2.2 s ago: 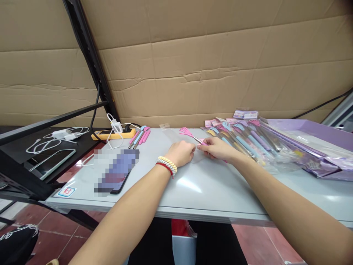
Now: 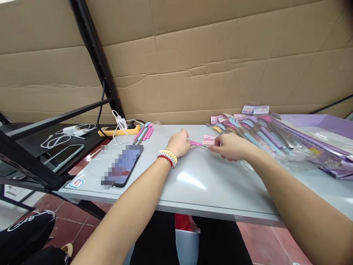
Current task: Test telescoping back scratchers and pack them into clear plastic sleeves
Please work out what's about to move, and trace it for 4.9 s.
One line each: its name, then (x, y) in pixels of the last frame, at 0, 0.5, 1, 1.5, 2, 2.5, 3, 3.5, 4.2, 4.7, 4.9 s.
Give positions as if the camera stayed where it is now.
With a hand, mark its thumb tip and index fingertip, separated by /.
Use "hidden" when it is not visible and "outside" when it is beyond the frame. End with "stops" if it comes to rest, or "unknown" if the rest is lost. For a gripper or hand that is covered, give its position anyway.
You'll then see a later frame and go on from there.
pink telescoping back scratcher: (206, 146) (204, 144) (200, 141) (205, 133) (188, 132) (188, 128) (187, 131) (191, 124) (191, 125) (184, 122) (184, 122)
clear plastic sleeve: (167, 133) (166, 134) (172, 131) (174, 110) (155, 119) (173, 120) (175, 120) (188, 121) (189, 122) (181, 121) (182, 119)
left hand: (185, 142)/(187, 138) (185, 140)/(186, 138) (191, 137)/(195, 135) (188, 121)/(185, 128) (177, 121)/(177, 124) (195, 133)/(193, 134) (192, 126)/(190, 132) (208, 136)/(201, 143) (209, 135)/(203, 144) (200, 129)/(196, 137) (200, 132)/(196, 138)
right hand: (206, 150)/(218, 154) (208, 148)/(220, 152) (201, 143)/(205, 139) (204, 134)/(208, 139) (202, 145)/(205, 140) (201, 140)/(206, 137) (200, 148)/(197, 140) (197, 146)/(204, 137) (202, 142)/(205, 141) (200, 154)/(201, 142) (201, 144)/(202, 146)

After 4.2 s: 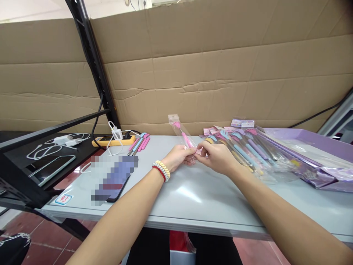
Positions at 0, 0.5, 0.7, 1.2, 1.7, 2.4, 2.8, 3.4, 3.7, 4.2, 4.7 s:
pink telescoping back scratcher: (185, 138) (178, 135) (179, 135) (190, 132) (190, 131) (190, 137) (189, 144) (163, 121) (166, 125) (194, 142) (193, 146)
clear plastic sleeve: (183, 135) (176, 133) (177, 132) (188, 126) (189, 122) (189, 129) (188, 140) (161, 117) (164, 120) (195, 137) (194, 141)
left hand: (201, 147)/(196, 156) (193, 141)/(190, 149) (193, 144)/(190, 150) (198, 146)/(197, 148) (200, 152)/(197, 146) (200, 154)/(195, 151) (199, 159)/(194, 158) (176, 140)/(173, 137) (175, 145)/(173, 141) (195, 164)/(193, 160) (199, 162)/(196, 161)
right hand: (196, 154)/(199, 153) (193, 166)/(194, 154) (195, 156)/(196, 157) (194, 152)/(197, 155) (193, 153)/(198, 147) (192, 156)/(199, 155) (191, 160)/(199, 159) (191, 154)/(196, 159) (196, 155)/(198, 159) (191, 161)/(195, 163) (191, 161)/(199, 171)

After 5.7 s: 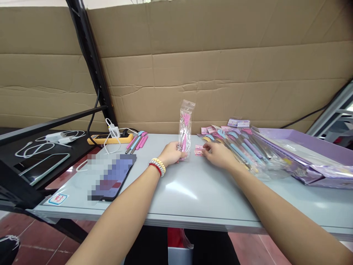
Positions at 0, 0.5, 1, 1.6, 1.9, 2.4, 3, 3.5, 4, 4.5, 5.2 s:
pink telescoping back scratcher: (185, 134) (184, 132) (184, 128) (194, 141) (199, 146) (200, 146) (200, 146) (196, 142) stops
clear plastic sleeve: (185, 130) (185, 127) (186, 121) (197, 137) (202, 143) (203, 144) (205, 144) (205, 140) stops
small pink label card: (199, 152) (197, 157) (200, 160) (214, 136) (222, 133) (224, 135) (233, 133) (234, 132) (228, 132) (224, 134) (228, 134)
left hand: (188, 155)/(185, 150) (185, 153)/(184, 150) (180, 149)/(181, 143) (186, 154)/(187, 148) (187, 157)/(189, 153) (185, 156)/(188, 151) (183, 154)/(186, 150) (179, 149)/(180, 145) (181, 149)/(181, 146) (182, 149)/(181, 146) (184, 149)/(183, 147)
right hand: (203, 150)/(203, 151) (196, 158)/(197, 158) (196, 163)/(202, 160) (211, 140)/(216, 144) (221, 133)/(225, 138) (224, 138)/(226, 141) (233, 133)/(237, 137) (232, 132)/(243, 132) (226, 135)/(235, 130) (227, 134)/(229, 132) (231, 129)/(230, 131)

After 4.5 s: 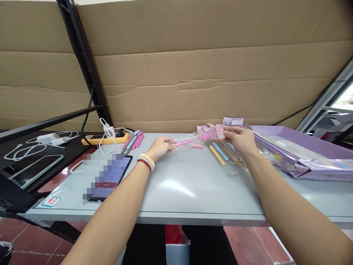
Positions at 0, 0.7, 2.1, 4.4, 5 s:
pink telescoping back scratcher: (191, 141) (193, 141) (187, 137) (237, 142) (233, 140)
clear plastic sleeve: (197, 138) (199, 139) (187, 132) (236, 141) (232, 139)
small pink label card: (218, 132) (222, 132) (189, 103) (219, 123) (219, 122)
left hand: (177, 148)/(177, 144) (180, 147)/(178, 146) (190, 156)/(188, 151) (184, 151)/(185, 152) (181, 153)/(183, 154)
right hand: (221, 132)/(222, 130) (225, 127)/(224, 129) (189, 154)/(191, 148) (232, 131)/(238, 135) (197, 156)/(200, 157)

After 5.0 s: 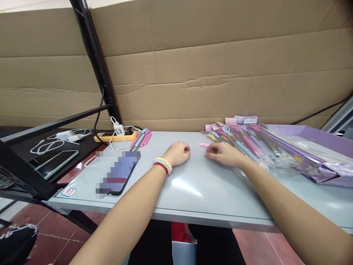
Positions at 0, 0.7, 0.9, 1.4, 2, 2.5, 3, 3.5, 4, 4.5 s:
pink telescoping back scratcher: (141, 139) (141, 139) (141, 139) (141, 139) (148, 137) (155, 136) (189, 134) (202, 143) (201, 145) (198, 146)
pink handle grip: (148, 138) (148, 138) (148, 138) (153, 138) (158, 138) stops
left hand: (188, 152)/(190, 153) (189, 155)/(186, 151) (189, 155)/(186, 151) (162, 144)/(152, 141) (154, 144)/(151, 141) (160, 143)/(157, 142) (177, 143)/(182, 144) (194, 148)/(193, 153) (193, 151)/(198, 150) (195, 148)/(196, 150)
right hand: (206, 155)/(208, 156) (208, 152)/(209, 154) (208, 152)/(209, 154) (208, 152)/(210, 154) (208, 152)/(209, 154) (208, 153)/(209, 155) (207, 145)/(208, 146) (213, 136)/(213, 145) (214, 134)/(216, 139) (209, 141)/(211, 146)

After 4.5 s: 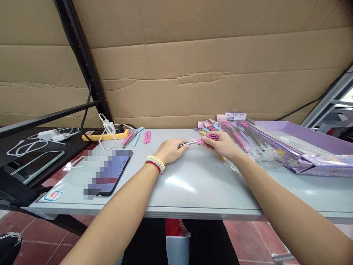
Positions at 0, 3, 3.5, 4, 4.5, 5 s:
pink telescoping back scratcher: (190, 143) (177, 139) (178, 140) (178, 141) (175, 130) (156, 124)
clear plastic sleeve: hidden hidden hidden (305, 145) (285, 86) (192, 127)
left hand: (187, 145)/(188, 147) (175, 142)/(175, 145) (177, 142)/(176, 145) (175, 142)/(175, 147) (173, 134)/(174, 136) (157, 127)/(161, 130)

